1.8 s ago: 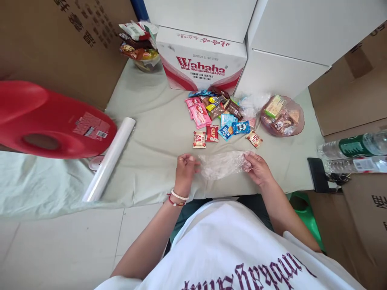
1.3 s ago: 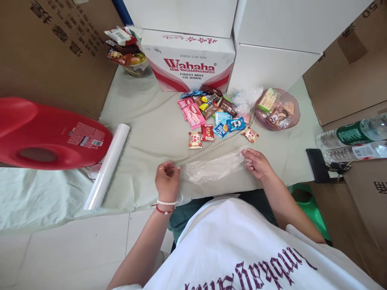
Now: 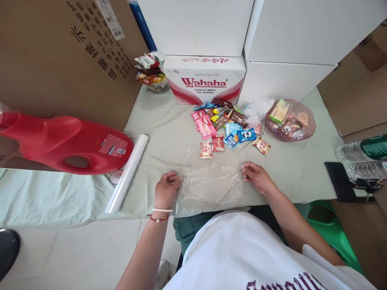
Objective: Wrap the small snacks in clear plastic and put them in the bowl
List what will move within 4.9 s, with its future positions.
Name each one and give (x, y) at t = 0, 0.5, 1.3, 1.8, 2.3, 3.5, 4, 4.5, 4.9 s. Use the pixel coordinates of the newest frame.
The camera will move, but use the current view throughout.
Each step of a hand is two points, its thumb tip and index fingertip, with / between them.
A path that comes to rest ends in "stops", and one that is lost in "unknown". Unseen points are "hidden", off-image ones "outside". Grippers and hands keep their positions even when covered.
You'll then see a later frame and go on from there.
clear plastic wrap sheet: (212, 182) (228, 172) (221, 178) (221, 178) (221, 178) (221, 178) (217, 184) (219, 180) (220, 168)
dark brown snack packets: (235, 115) (235, 115) (239, 107) (222, 103) (225, 89) (214, 175) (221, 174) stops
left hand: (182, 177)/(176, 174) (209, 174)/(210, 161) (208, 187)/(205, 169) (209, 186)/(204, 169) (210, 188)/(201, 167) (211, 188)/(199, 167) (187, 192)/(198, 177) (193, 177)/(195, 178) (173, 169)/(173, 161)
right hand: (240, 169)/(242, 169) (252, 174)/(255, 174) (240, 115)/(243, 109) (223, 112)/(224, 106) (225, 104)/(233, 90) (221, 180)/(220, 172) (234, 202)/(230, 187) (243, 184)/(240, 187) (237, 152)/(234, 145)

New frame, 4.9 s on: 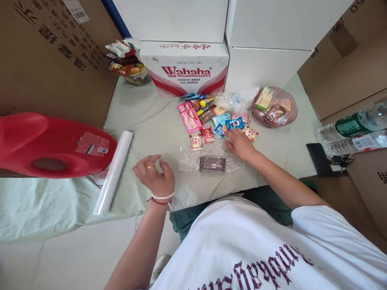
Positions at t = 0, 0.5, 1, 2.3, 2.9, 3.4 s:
dark brown snack packets: (212, 164) (212, 163) (208, 164) (213, 163) (203, 163) (213, 160)
left hand: (163, 163)/(161, 155) (206, 171)/(212, 162) (175, 165)/(181, 158) (220, 179)/(222, 165) (184, 188)/(189, 185) (187, 183)/(189, 180)
right hand: (226, 141)/(223, 135) (213, 156)/(211, 157) (215, 172)/(212, 174) (225, 163)/(221, 163) (195, 176)/(202, 162) (212, 166)/(212, 161)

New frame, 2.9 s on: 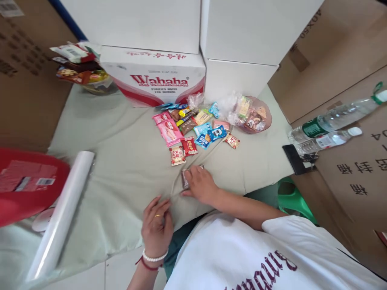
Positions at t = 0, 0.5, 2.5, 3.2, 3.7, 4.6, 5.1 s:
clear plastic wrap sheet: (189, 176) (198, 172) (257, 102) stops
dark brown snack packets: (188, 177) (198, 172) (257, 102) stops
clear plastic wrap sheet: hidden hidden hidden (218, 123) (215, 149) (212, 147) (218, 152)
clear bowl filled with snack bags: (88, 74) (88, 74) (88, 74) (88, 74) (87, 71) (99, 115) (105, 144)
left hand: (167, 211)/(173, 206) (171, 205)/(173, 201) (163, 209)/(163, 209) (151, 180)/(155, 177) (117, 96)/(115, 86) (120, 137)/(117, 135) (161, 190)/(159, 185)
right hand: (180, 194)/(186, 176) (199, 180)/(198, 174) (258, 92)/(261, 96) (216, 132)/(212, 129) (215, 160)/(212, 157) (215, 158)/(212, 157) (227, 146)/(221, 151)

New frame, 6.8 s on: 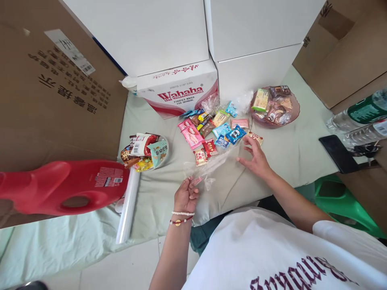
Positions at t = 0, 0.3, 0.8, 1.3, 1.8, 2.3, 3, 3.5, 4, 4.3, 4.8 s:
clear plastic wrap sheet: (216, 165) (208, 171) (222, 169) (224, 176) (228, 180) (236, 182) stops
pink snack packets: (191, 134) (191, 134) (191, 134) (191, 134) (191, 134) (191, 134) (191, 134) (183, 130) (179, 130) (238, 133) (253, 150)
left hand: (190, 180)/(192, 179) (187, 176)/(191, 178) (219, 180)/(212, 175) (202, 169)/(203, 173) (212, 180)/(211, 176) (209, 188)/(201, 172) (212, 191)/(202, 174) stops
right hand: (237, 158)/(244, 136) (223, 165)/(216, 157) (221, 167)/(224, 169) (241, 168)/(243, 171) (243, 169)/(244, 174) (262, 154)/(261, 156) (195, 140)/(202, 136) (186, 130)/(192, 122) (183, 134)/(186, 130) (241, 139)/(241, 134) (260, 159)/(253, 147)

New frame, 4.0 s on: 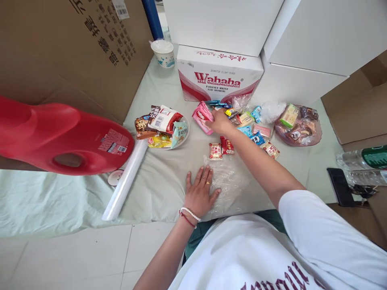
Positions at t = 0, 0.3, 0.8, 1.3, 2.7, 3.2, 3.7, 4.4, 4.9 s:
clear plastic wrap sheet: (230, 185) (230, 185) (230, 185) (230, 185) (230, 185) (225, 179) (231, 179) (235, 183) (239, 183)
pink snack packets: (204, 118) (265, 140) (276, 161) (234, 180) (232, 186) (230, 185) (229, 182) (231, 184) (232, 187)
left hand: (219, 189)/(213, 170) (219, 188)/(213, 170) (219, 188)/(212, 169) (219, 189)/(211, 170) (218, 191)/(210, 171) (210, 180)/(206, 181) (234, 204)/(239, 199) (223, 183)/(219, 176) (232, 185)/(230, 183)
right hand: (206, 123)/(209, 119) (267, 147)/(267, 142) (280, 172)/(276, 158) (240, 191)/(236, 173) (236, 194)/(229, 176) (236, 194)/(229, 176) (236, 193)/(228, 176) (236, 193)/(230, 177) (237, 194)/(231, 178)

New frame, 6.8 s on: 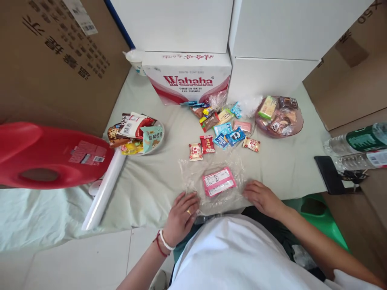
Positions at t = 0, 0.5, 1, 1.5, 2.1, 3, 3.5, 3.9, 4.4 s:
clear plastic wrap sheet: (215, 184) (210, 178) (206, 174) (212, 174) (211, 176) (202, 180) (206, 177) (208, 181) (205, 184)
pink snack packets: (219, 182) (218, 176) (213, 178) (217, 178) (216, 176) (216, 181) (213, 176) (214, 179) (213, 179)
left hand: (194, 210)/(201, 207) (189, 180)/(188, 183) (203, 201)/(210, 191) (211, 186)/(216, 178) (212, 190)/(218, 180) (212, 191)/(218, 183) (197, 195)/(208, 193) (195, 182)/(175, 163) (181, 189)/(183, 194)
right hand: (247, 197)/(240, 198) (226, 166)/(223, 158) (211, 183)/(210, 172) (222, 153)/(221, 152) (225, 196)/(214, 188) (203, 175)/(203, 173) (211, 191)/(198, 192) (209, 192)/(205, 196) (209, 197)/(203, 196)

